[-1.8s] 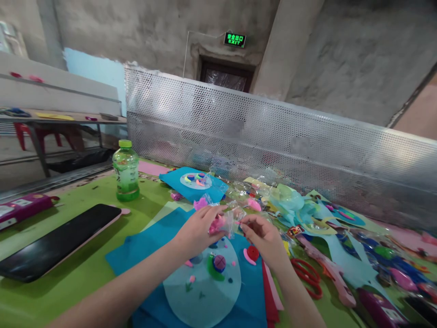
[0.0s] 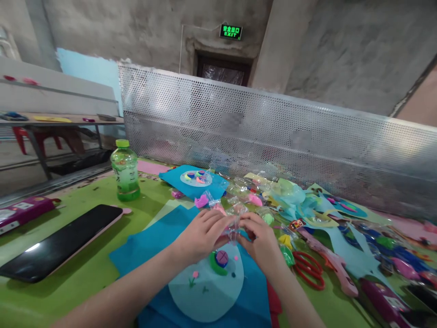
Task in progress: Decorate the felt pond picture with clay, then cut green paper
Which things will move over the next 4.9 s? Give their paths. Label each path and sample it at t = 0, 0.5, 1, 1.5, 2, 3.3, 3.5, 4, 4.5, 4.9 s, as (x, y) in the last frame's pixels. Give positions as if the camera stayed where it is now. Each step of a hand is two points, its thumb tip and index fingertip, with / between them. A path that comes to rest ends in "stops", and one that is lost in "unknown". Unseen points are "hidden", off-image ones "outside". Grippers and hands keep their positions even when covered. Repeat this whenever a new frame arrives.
clear bag of pink clay: (226, 230) (227, 225) (224, 223) (183, 202) stops
left hand: (230, 236)/(235, 219) (230, 233)/(232, 214) (229, 229)/(229, 207) (194, 201)/(191, 192) (234, 239)/(236, 224) (234, 231)/(238, 229) (233, 232)/(236, 229) (232, 228)/(234, 225) (230, 231)/(236, 227) (229, 219)/(235, 218)
right hand: (237, 235)/(234, 232) (240, 228)/(241, 231) (244, 222)/(249, 223) (246, 218)/(242, 216) (231, 230)/(232, 232) (235, 227)/(233, 233) (234, 226)/(233, 233) (240, 219)/(236, 223) (234, 226)/(233, 228) (246, 214)/(242, 221)

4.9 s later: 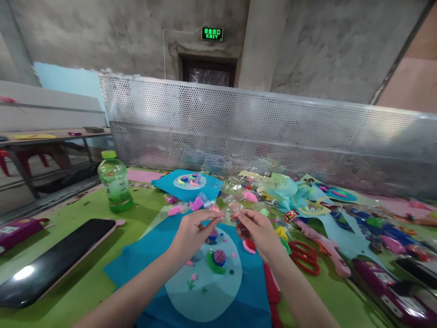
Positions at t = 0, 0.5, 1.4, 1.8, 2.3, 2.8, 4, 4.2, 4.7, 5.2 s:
left hand: (221, 218)/(226, 217) (221, 223)/(224, 224) (222, 220)/(220, 221) (222, 219)/(220, 219) (223, 220)/(224, 222) (224, 219)/(225, 223) (225, 222)/(227, 225) (224, 223)/(226, 223) (222, 226)/(224, 220) (220, 217)/(222, 204)
right hand: (236, 211)/(234, 219) (231, 215)/(229, 224) (236, 220)/(237, 226) (236, 228)/(237, 222) (235, 229)/(236, 224) (235, 227)/(235, 222) (248, 237)/(252, 233) (247, 237)/(251, 233) (247, 240)/(251, 238) (249, 241)/(249, 241)

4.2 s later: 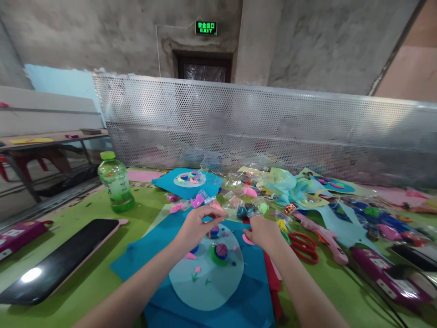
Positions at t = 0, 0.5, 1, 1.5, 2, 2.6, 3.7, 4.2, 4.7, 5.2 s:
pink clay snail with red shell: (249, 237) (249, 238) (248, 235) (235, 223) (230, 229) (231, 229) (231, 228) (232, 227) (230, 225) (228, 228)
left hand: (224, 217)/(226, 218) (222, 221)/(224, 215) (220, 212)/(222, 199) (217, 208)/(214, 189) (221, 220)/(217, 197) (222, 218)/(217, 197) (220, 214)/(220, 194) (225, 224)/(223, 204) (220, 212)/(216, 199) (220, 211)/(215, 196)
right hand: (247, 230)/(251, 226) (247, 233)/(251, 231) (249, 233)/(249, 234) (239, 221)/(237, 215) (235, 231)/(235, 221) (235, 231)/(235, 219) (236, 228)/(236, 213) (237, 229)/(236, 213) (235, 226)/(232, 211) (232, 229)/(230, 213)

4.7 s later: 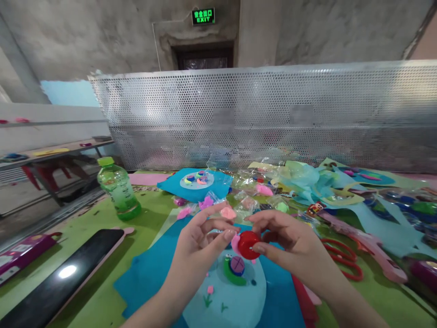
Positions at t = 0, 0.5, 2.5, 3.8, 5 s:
pink clay snail with red shell: (247, 244) (245, 247) (285, 203) (248, 234) (242, 247)
left hand: (233, 227)/(226, 207) (233, 225)/(225, 203) (266, 224)/(261, 214) (227, 221)/(230, 216) (224, 230)/(219, 205)
right hand: (254, 245)/(249, 223) (250, 248)/(246, 225) (293, 199)/(285, 192) (249, 231)/(247, 223) (244, 246)/(241, 233)

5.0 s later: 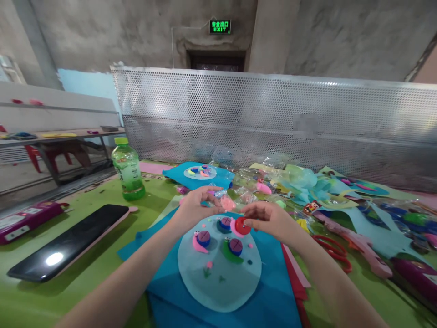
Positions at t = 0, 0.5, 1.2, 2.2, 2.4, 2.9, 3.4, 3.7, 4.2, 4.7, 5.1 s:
clear bag of pink clay: (184, 200) (187, 199) (210, 195) (237, 217) (235, 222) (233, 232) (232, 237) (232, 238) (234, 238) (238, 224) (239, 213)
pink clay snail with red shell: (241, 226) (254, 229) (261, 232) stops
left hand: (226, 209)/(223, 189) (194, 184)/(192, 179) (210, 189)/(209, 181) (235, 215)/(241, 188) (233, 217)/(237, 182) (236, 221)/(234, 183) (238, 226)/(233, 180) (237, 225)/(243, 197) (234, 225)/(243, 207) (210, 183)/(193, 161) (203, 181)/(191, 161)
right hand: (243, 223)/(241, 214) (253, 223)/(253, 220) (241, 221)/(241, 205) (231, 225)/(236, 224) (230, 228)/(237, 229) (232, 230)/(235, 236) (232, 243)/(237, 247) (233, 240)/(238, 247) (231, 238)/(238, 243) (234, 225)/(241, 230) (230, 217)/(238, 224)

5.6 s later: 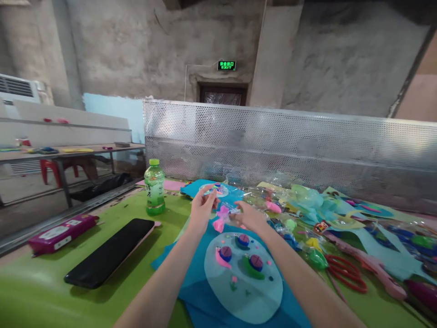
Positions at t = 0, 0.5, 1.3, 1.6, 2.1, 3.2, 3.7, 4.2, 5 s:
pink clay snail with red shell: (277, 249) (277, 249) (280, 251) (277, 244) (278, 251) (288, 260) stops
left hand: (217, 189)/(216, 186) (237, 205)/(233, 192) (246, 212)/(245, 213) (249, 214)/(248, 218) (260, 221)/(260, 223) (276, 241)/(277, 242) (279, 243)/(278, 244) (278, 241)/(282, 248) (280, 242)/(285, 249)
right hand: (231, 212)/(232, 207) (278, 244)/(273, 241) (286, 249)/(279, 242) (284, 244)/(277, 233) (288, 248)/(282, 234) (296, 250)/(295, 232) (296, 251)/(294, 232) (294, 250)/(293, 235) (293, 250)/(292, 234)

